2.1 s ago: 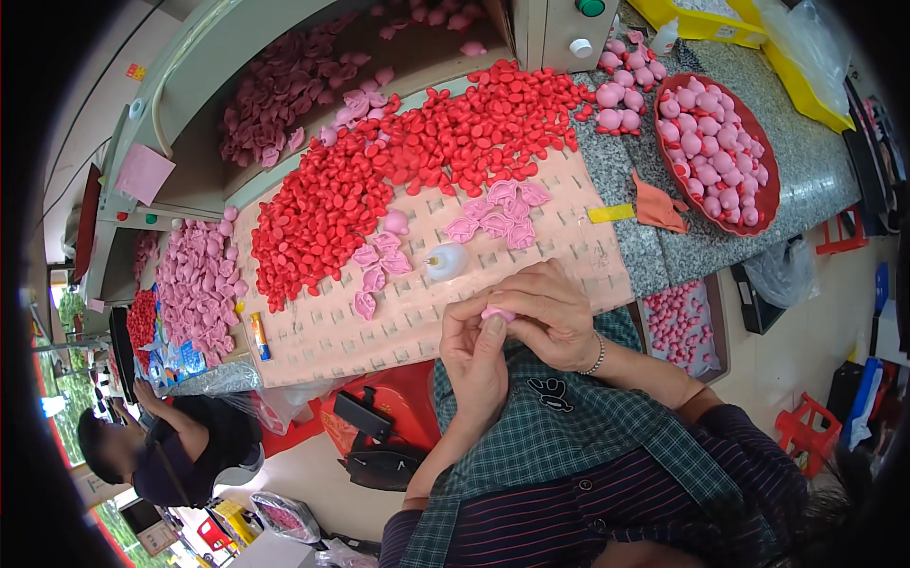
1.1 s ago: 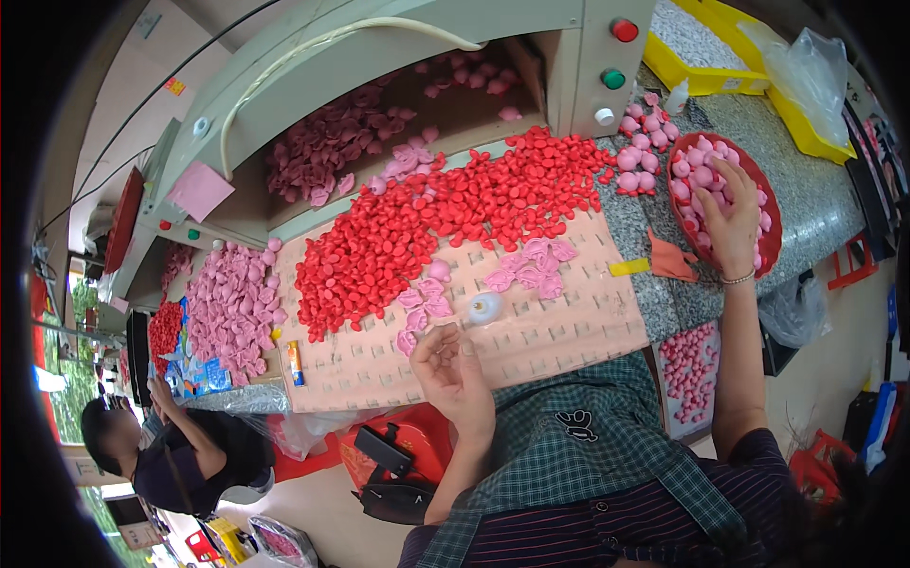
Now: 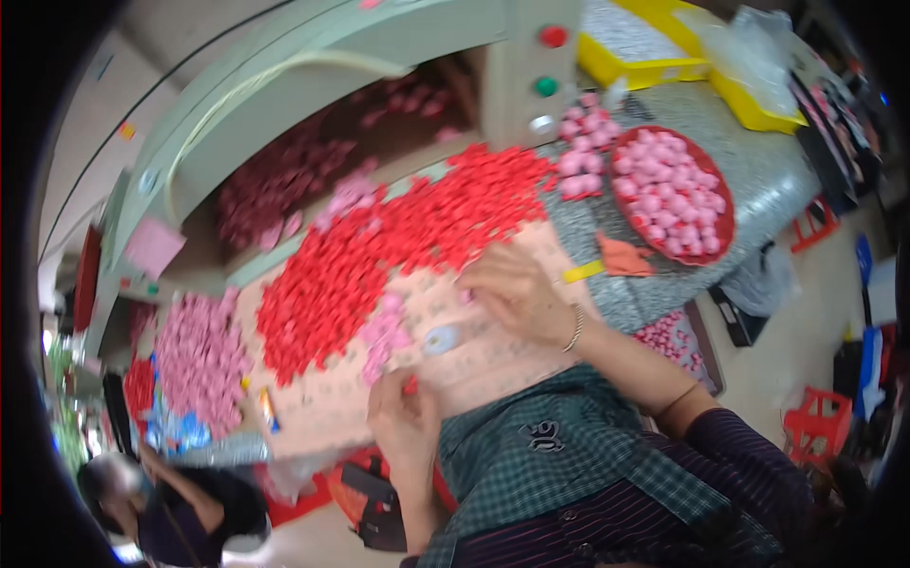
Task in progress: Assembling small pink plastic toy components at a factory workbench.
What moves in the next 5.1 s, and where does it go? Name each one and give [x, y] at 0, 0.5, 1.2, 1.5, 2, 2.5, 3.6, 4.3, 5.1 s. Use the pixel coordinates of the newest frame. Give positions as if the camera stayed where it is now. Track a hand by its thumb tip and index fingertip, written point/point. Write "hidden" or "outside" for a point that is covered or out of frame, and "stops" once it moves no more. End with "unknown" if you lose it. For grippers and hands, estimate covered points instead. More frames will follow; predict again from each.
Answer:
red plastic feet piece: [411, 386] [428, 372] [475, 389] [470, 390] [469, 394] [461, 390] [494, 384] [481, 399] [481, 392]
pink plastic shell half: [466, 295] [506, 371] [489, 370] [487, 382] [484, 393] [484, 407] [506, 376] [497, 402] [498, 402]
left hand: [418, 385]/[410, 378] [434, 378]/[424, 363] [479, 398]/[470, 371] [472, 399]/[466, 374] [474, 400]/[465, 377] [466, 401]/[471, 391] [495, 400]/[481, 385] [478, 404]/[489, 392] [479, 397]/[495, 379]
right hand: [481, 292]/[468, 286] [515, 367]/[496, 360] [496, 376]/[485, 368] [490, 388]/[482, 381] [490, 399]/[472, 374] [494, 415]/[467, 398] [509, 389]/[494, 376] [504, 407]/[490, 389] [502, 406]/[494, 390]

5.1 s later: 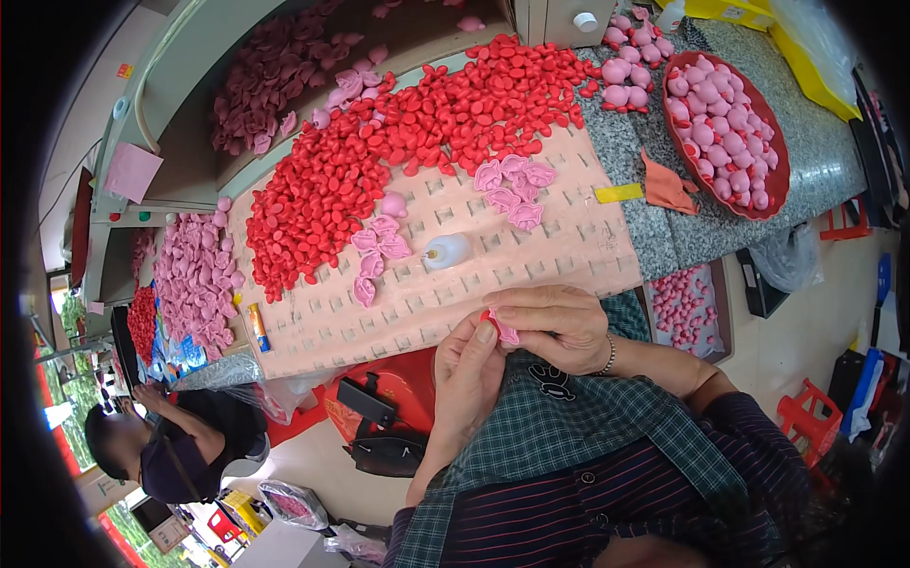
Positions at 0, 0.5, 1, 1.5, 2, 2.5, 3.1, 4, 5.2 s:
red plastic feet piece: [488, 318] [481, 314] [531, 286] [531, 276] [524, 271] [519, 273] [512, 279] [505, 281] [516, 284]
pink plastic shell half: [506, 332] [500, 324] [528, 267] [527, 257] [522, 254] [518, 255] [511, 260] [504, 262] [506, 269]
small glue bottle with yellow tip: [446, 251] [446, 251] [446, 251] [437, 276] [428, 296] [429, 323] [432, 323] [434, 319] [426, 313]
left hand: [485, 323]/[506, 304] [479, 320]/[501, 304] [448, 280]/[407, 259] [449, 283]/[417, 257] [405, 302]/[426, 272] [426, 327]/[409, 302] [432, 323]/[417, 303] [439, 313]/[420, 299] [431, 303]/[415, 296]
right hand: [510, 337]/[503, 318] [505, 338]/[491, 310] [553, 264]/[515, 245] [557, 251]/[514, 233] [552, 254]/[509, 230] [545, 251]/[500, 231] [539, 261]/[498, 240] [528, 264]/[493, 245] [533, 261]/[495, 257]

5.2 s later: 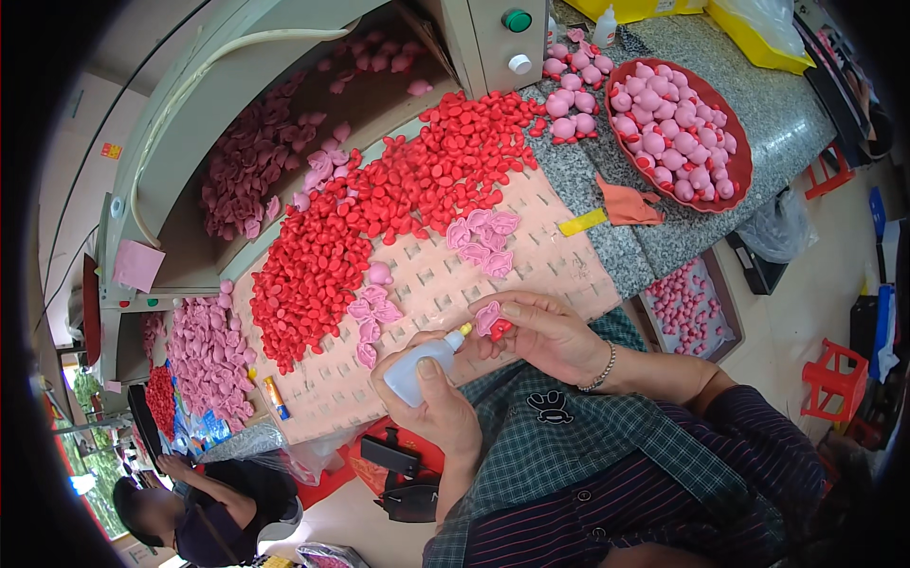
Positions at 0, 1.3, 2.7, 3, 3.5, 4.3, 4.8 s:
pink plastic shell half: [488, 317] [487, 315] [491, 298] stops
small glue bottle with yellow tip: [421, 368] [422, 379] [428, 386] stops
left hand: [423, 358]/[410, 354] [428, 365]/[408, 363] [441, 371]/[412, 369] [442, 369]/[413, 367] [442, 371]/[413, 369] [448, 368]/[423, 367] [451, 367]/[422, 367]
right hand: [510, 305]/[476, 307] [510, 310]/[476, 303] [516, 298]/[484, 286] [514, 298]/[483, 287] unknown

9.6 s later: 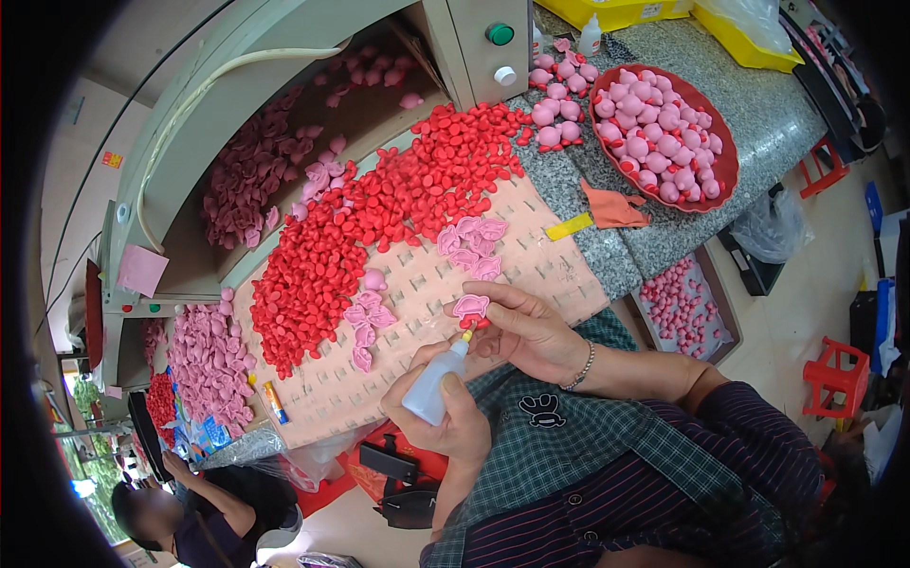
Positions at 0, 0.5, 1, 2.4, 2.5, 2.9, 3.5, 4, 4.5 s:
red plastic feet piece: [473, 322] [472, 324] [472, 318] [480, 310] [486, 312] [519, 315] [516, 308] [504, 323] [496, 341]
pink plastic shell half: [471, 305] [468, 308] [469, 302] [477, 295] [483, 297] [515, 299] [511, 292] [497, 307] [489, 326]
small glue bottle with yellow tip: [434, 383] [433, 383] [425, 386] [398, 368] [392, 352] [419, 306] [427, 285] stops
pink plastic shell half: [363, 359] [363, 359] [363, 359] [363, 359] [363, 359] [363, 359] [363, 359] [373, 360] [382, 362]
left hand: [449, 373]/[419, 370] [448, 370]/[418, 367] [436, 373]/[410, 370] [382, 372]/[382, 355] [384, 356]/[384, 338] [441, 296]/[412, 288] [451, 288]/[415, 274] [372, 366]/[365, 355] [386, 364]/[370, 351]
right hand: [493, 306]/[464, 288] [491, 309]/[462, 292] [497, 304]/[465, 288] [503, 296]/[472, 274] [508, 295]/[479, 273] [535, 296]/[506, 274] [529, 290]/[503, 272] [520, 299]/[490, 285] [510, 317]/[477, 309]

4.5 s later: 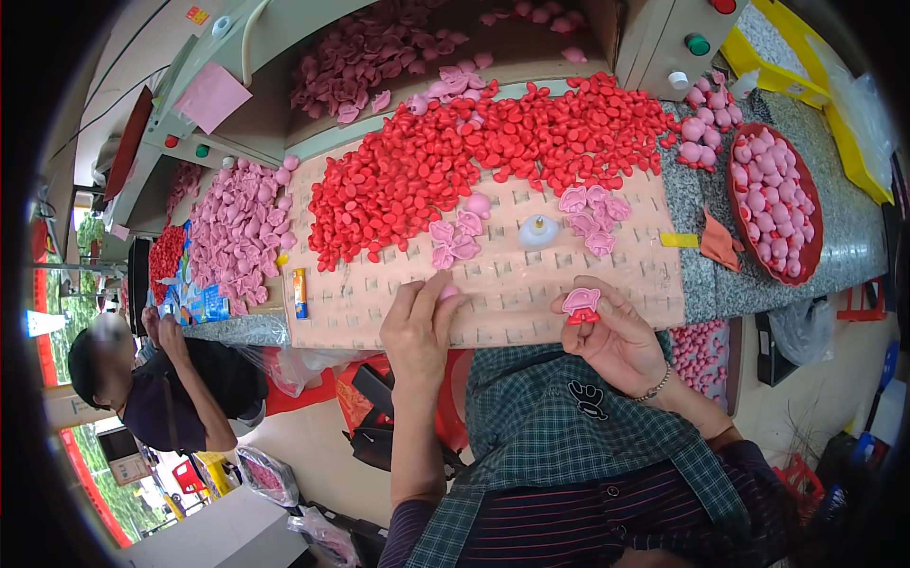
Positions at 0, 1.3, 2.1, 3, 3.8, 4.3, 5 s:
red plastic feet piece: [583, 317] [540, 327] [535, 325] [529, 325] [536, 335] [541, 342] hidden
pink plastic shell half: [582, 300] [536, 311] [532, 313] [524, 315] hidden hidden hidden
pink plastic shell half: [448, 293] [529, 325] [525, 322] [518, 322] [522, 338] [553, 324] [541, 336]
left hand: [449, 295]/[441, 276] [525, 343]/[531, 311] [516, 338]/[534, 305] [514, 335]/[529, 299] [520, 334]/[541, 309] [530, 352]/[512, 323] [525, 351]/[516, 338]
right hand: [606, 299]/[577, 278] [563, 307]/[525, 300] [555, 318]/[521, 298] [540, 323]/[510, 304] [538, 330]/[519, 329] [565, 344]/[543, 304] [553, 352]/[538, 317]

